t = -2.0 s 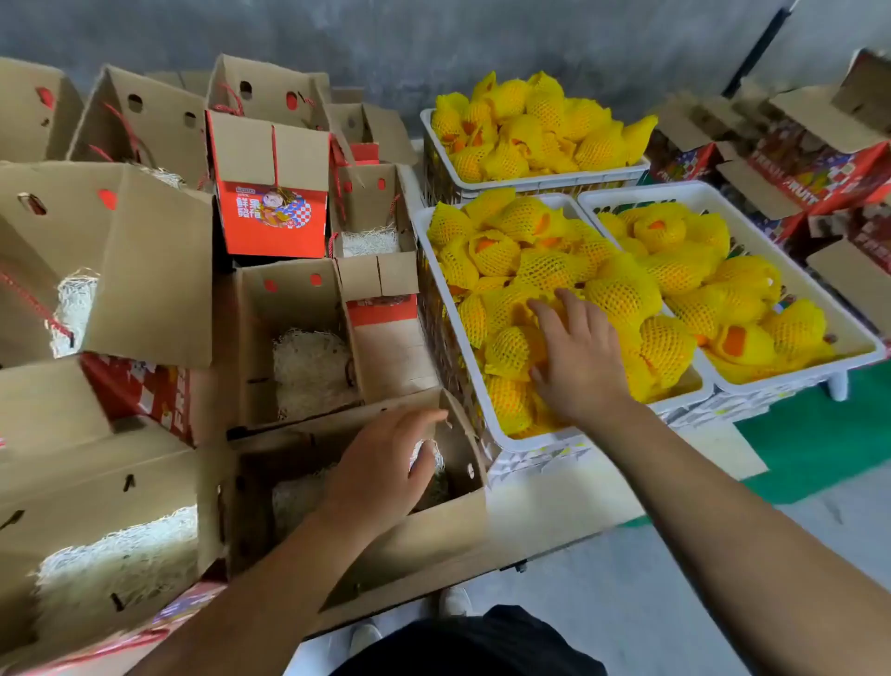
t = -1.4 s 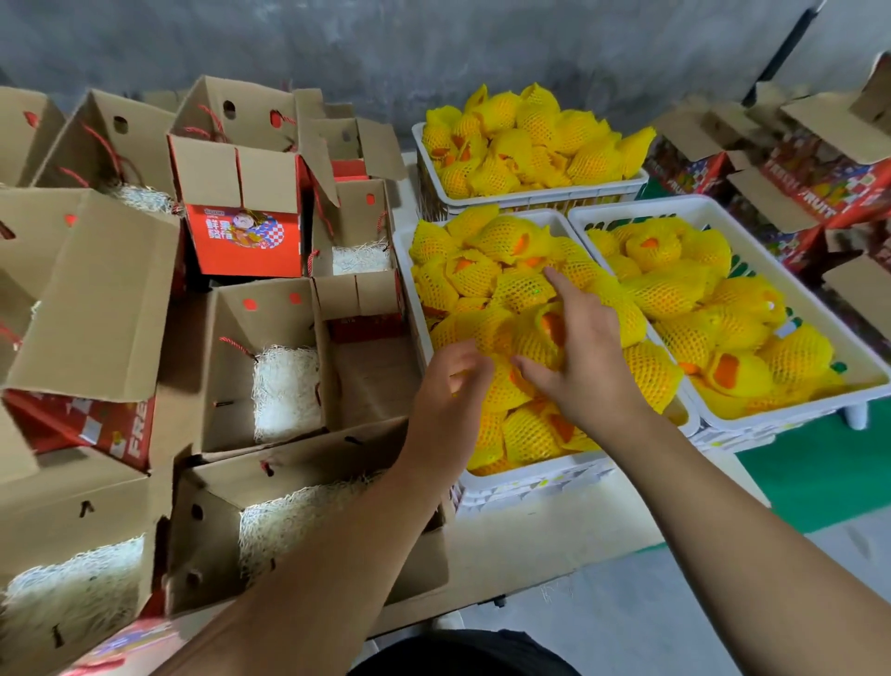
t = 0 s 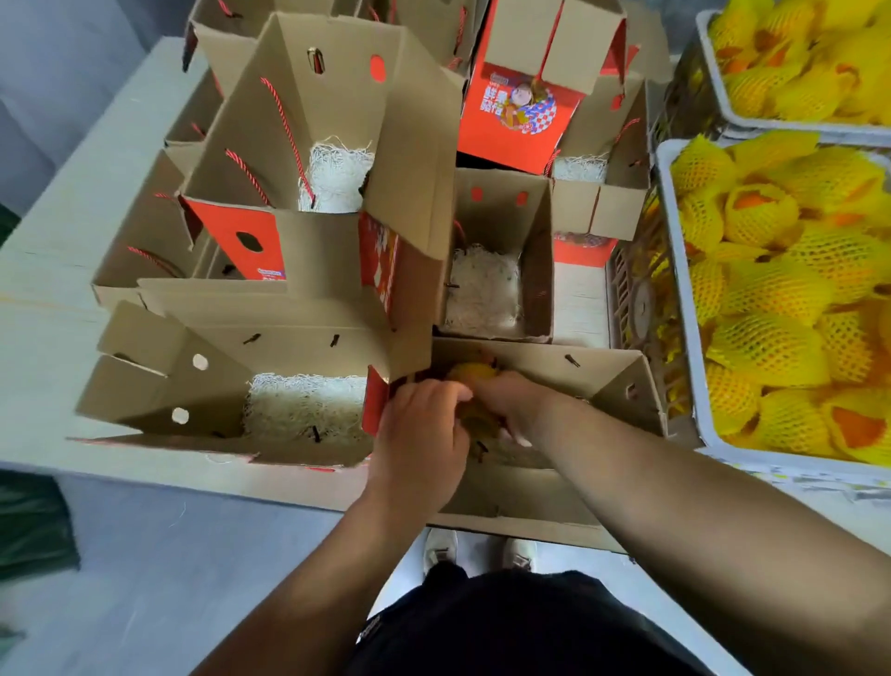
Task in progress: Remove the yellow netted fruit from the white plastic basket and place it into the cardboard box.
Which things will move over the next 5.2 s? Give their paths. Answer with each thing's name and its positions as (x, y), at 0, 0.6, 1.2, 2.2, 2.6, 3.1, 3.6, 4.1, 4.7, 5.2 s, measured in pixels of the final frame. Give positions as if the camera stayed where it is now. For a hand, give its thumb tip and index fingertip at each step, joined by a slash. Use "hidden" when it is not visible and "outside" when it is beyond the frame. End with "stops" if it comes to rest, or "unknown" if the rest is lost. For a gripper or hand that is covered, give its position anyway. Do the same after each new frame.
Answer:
yellow netted fruit: (473, 383) (447, 390) (457, 406) stops
yellow netted fruit: (766, 348) (766, 348) (726, 335) (546, 336) (509, 413) (501, 406) (504, 402) stops
yellow netted fruit: (777, 293) (777, 293) (777, 293) (777, 293) (777, 293) (777, 293) (777, 293) (777, 293) (763, 280) (584, 329)
left hand: (455, 419)/(468, 401) (470, 429)/(465, 447) (675, 395)/(704, 388) (554, 338)/(542, 303) (478, 399)/(475, 377) unknown
right hand: (446, 381)/(469, 397) (445, 399)/(450, 405) (743, 352)/(738, 299) (553, 339)/(561, 314) (493, 402)/(510, 399) (500, 406)/(502, 401) (548, 375)/(537, 362) (787, 352)/(841, 290) (743, 306)/(825, 248) (593, 355)/(616, 283)

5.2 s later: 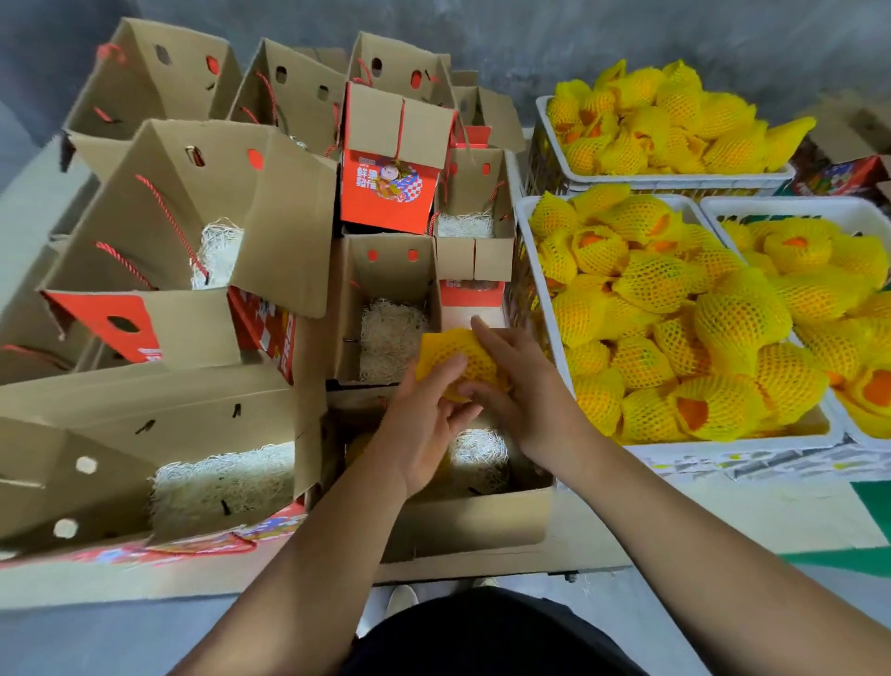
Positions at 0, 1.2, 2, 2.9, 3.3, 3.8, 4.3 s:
yellow netted fruit: (459, 362) (465, 440) (454, 443) (469, 440) (469, 440) (462, 444) (453, 442)
yellow netted fruit: (640, 362) (640, 362) (640, 362) hidden hidden (608, 320) (482, 468)
left hand: (464, 362)/(461, 348) (452, 455)/(450, 435) (426, 470)/(426, 445) (469, 462)/(476, 426) (447, 464)/(478, 432) (440, 466)/(470, 428) (433, 470)/(455, 434)
right hand: (463, 383)/(475, 319) (455, 433)/(478, 425) (473, 439)/(472, 430) (613, 365)/(611, 327) (634, 372)/(628, 334) (588, 341)/(621, 293) (467, 436)/(479, 399)

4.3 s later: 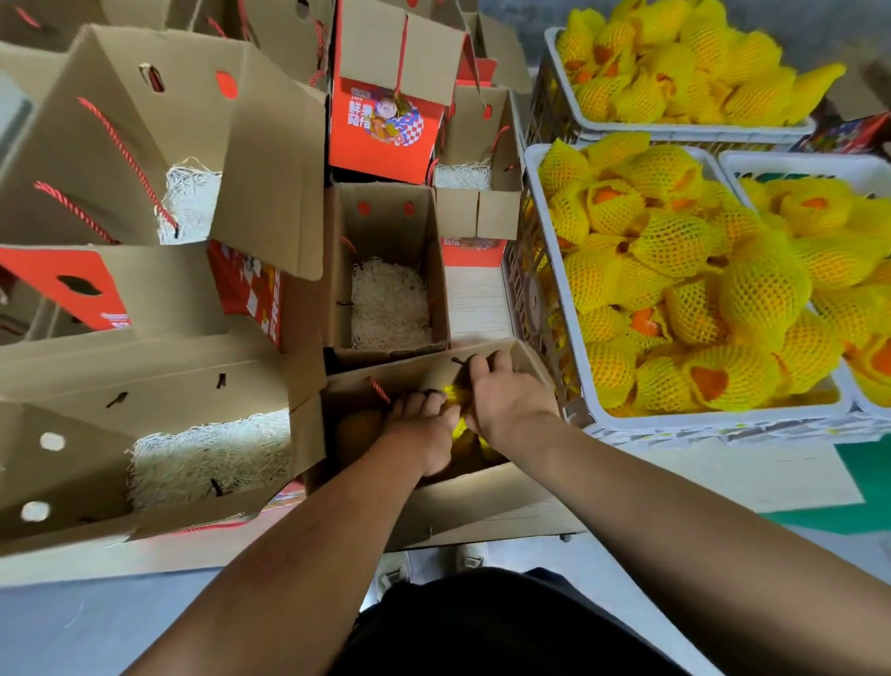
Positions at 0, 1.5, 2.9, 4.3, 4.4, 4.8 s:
yellow netted fruit: (610, 371) (610, 371) (622, 331) (439, 445) (441, 444) (457, 448)
left hand: (434, 440)/(455, 402) (393, 438)/(390, 418) (468, 386)/(478, 375) (431, 473)/(425, 474) (441, 459)/(435, 466) (444, 448)/(434, 454)
right hand: (471, 406)/(483, 367) (525, 395)/(510, 384) (595, 358)/(619, 307) (451, 445)/(465, 440) (464, 447)/(462, 444) (465, 392)/(463, 361)

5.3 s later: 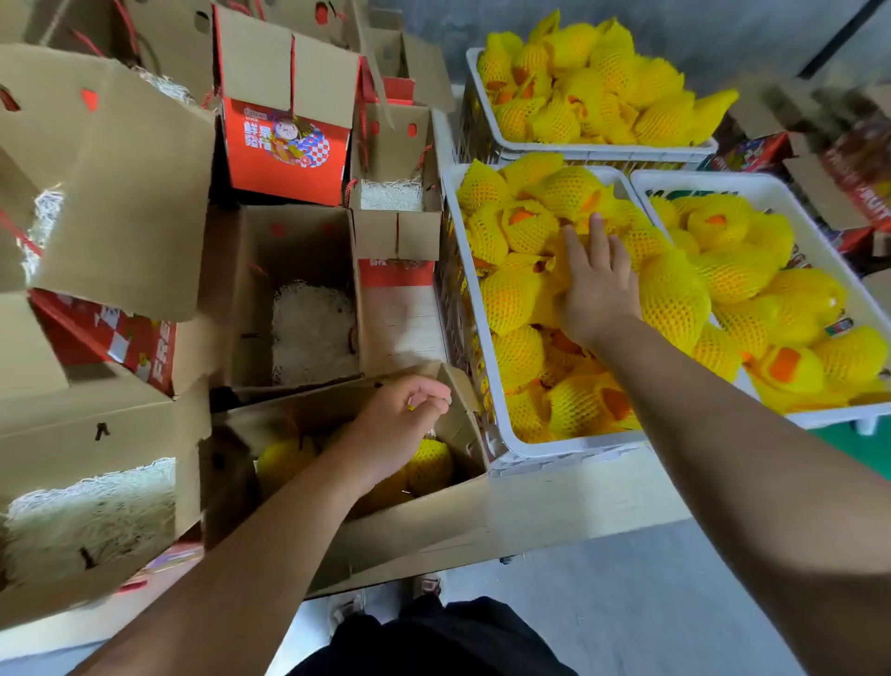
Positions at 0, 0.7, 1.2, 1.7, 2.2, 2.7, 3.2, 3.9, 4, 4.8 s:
yellow netted fruit: (574, 258) (530, 265) (315, 390) (309, 454) (301, 471) (293, 488) (284, 506) (309, 503) (313, 503) (317, 496)
left hand: (443, 399)/(456, 394) (447, 356)/(444, 342) (344, 402)/(324, 365) (307, 494)/(267, 387) (236, 511)/(250, 511) (236, 501)/(242, 514) (255, 477)/(281, 478) (304, 504)/(328, 496) (300, 509)/(319, 503) (400, 432)/(405, 431)
right hand: (564, 298)/(573, 231) (516, 311)/(539, 219) (326, 436)/(333, 355) (307, 472)/(320, 407) (291, 496)/(306, 485) (303, 497)/(310, 496) (333, 452)/(307, 455) (395, 475)/(389, 466) (401, 470)/(393, 462) (565, 374)/(553, 333)

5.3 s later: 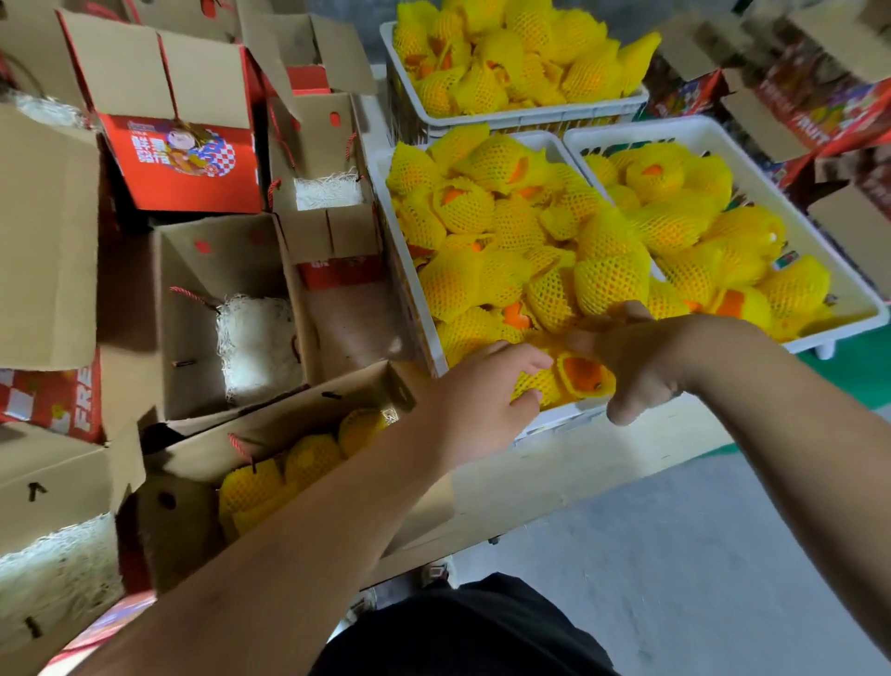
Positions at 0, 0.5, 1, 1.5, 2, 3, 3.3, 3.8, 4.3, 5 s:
yellow netted fruit: (585, 371) (532, 334) (483, 324) (266, 438) (264, 474) (201, 490) (195, 491) (189, 505) (200, 498) (200, 498)
yellow netted fruit: (553, 297) (563, 297) (573, 298) (345, 408) (333, 471) (267, 474) (261, 480) (279, 479) (267, 473) (282, 477)
yellow netted fruit: (539, 383) (539, 383) (539, 383) (539, 383) (539, 383) (539, 383) (539, 383) (539, 383) (539, 379) (351, 350)
left hand: (536, 387)/(548, 359) (565, 362)/(515, 305) (513, 342)/(449, 292) (231, 415)/(249, 408) (286, 472)/(242, 446) (272, 500)/(264, 478) (274, 511)/(271, 496) (303, 479)/(307, 453) (412, 407)/(428, 394) (313, 351)/(320, 330)
right hand: (612, 417)/(562, 347) (528, 350)/(523, 311) (560, 328)/(598, 275) (316, 411)/(332, 368) (294, 458)/(320, 434) (264, 453)/(294, 432) (291, 463)/(295, 440) (318, 453)/(304, 430) (521, 413)/(496, 360) (327, 328)/(329, 319)

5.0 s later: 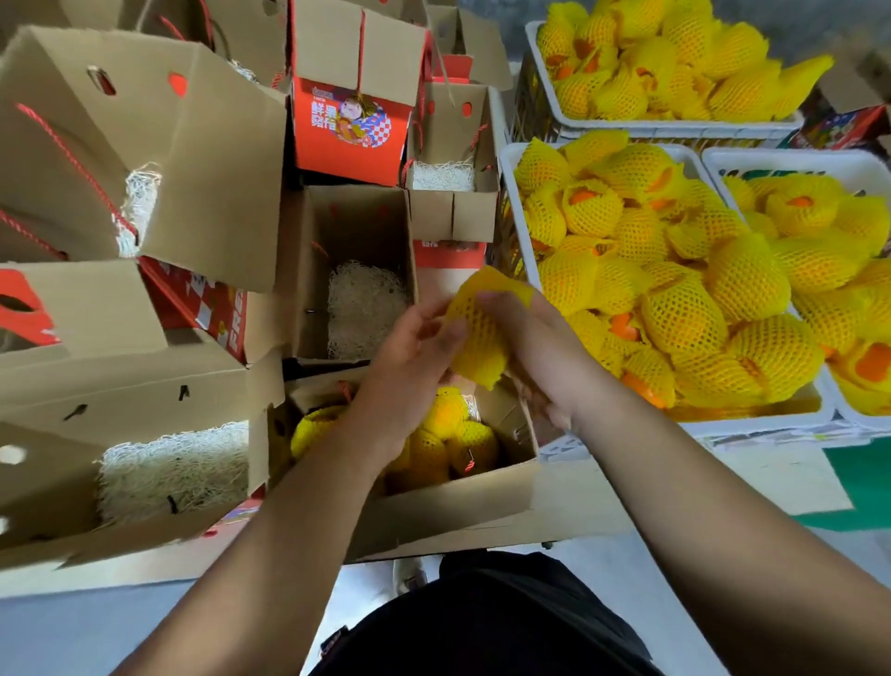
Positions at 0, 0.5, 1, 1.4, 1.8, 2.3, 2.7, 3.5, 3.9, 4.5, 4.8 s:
yellow netted fruit: (387, 429) (389, 434) (396, 413) (389, 436) (395, 438) (387, 422) (383, 410) (392, 415) (392, 415) hidden hidden
yellow netted fruit: (484, 323) (418, 387) (445, 408) (447, 416) (435, 411) (441, 398) (446, 387) (446, 419) (446, 419) hidden hidden
yellow netted fruit: (588, 334) (588, 334) (588, 334) (588, 334) (588, 334) (588, 334) (588, 334) (588, 334) (566, 337) (387, 437) (371, 427)
left hand: (461, 316)/(459, 299) (390, 426)/(385, 424) (419, 446)/(429, 420) (361, 448)/(368, 426) (388, 451)/(382, 412) (375, 410)/(365, 387) (382, 435)/(378, 435) (405, 449)/(405, 421) (398, 445)/(402, 424) (362, 402)/(384, 414) (361, 386)/(373, 395)
right hand: (475, 297)/(469, 290) (397, 406)/(428, 361) (420, 393)/(458, 385) (454, 426)/(458, 382) (424, 397)/(455, 377) (399, 437)/(406, 399) (389, 421)/(405, 391) (573, 394)/(583, 320) (547, 365)/(574, 316) (396, 478)/(360, 404) (353, 457)/(361, 381)

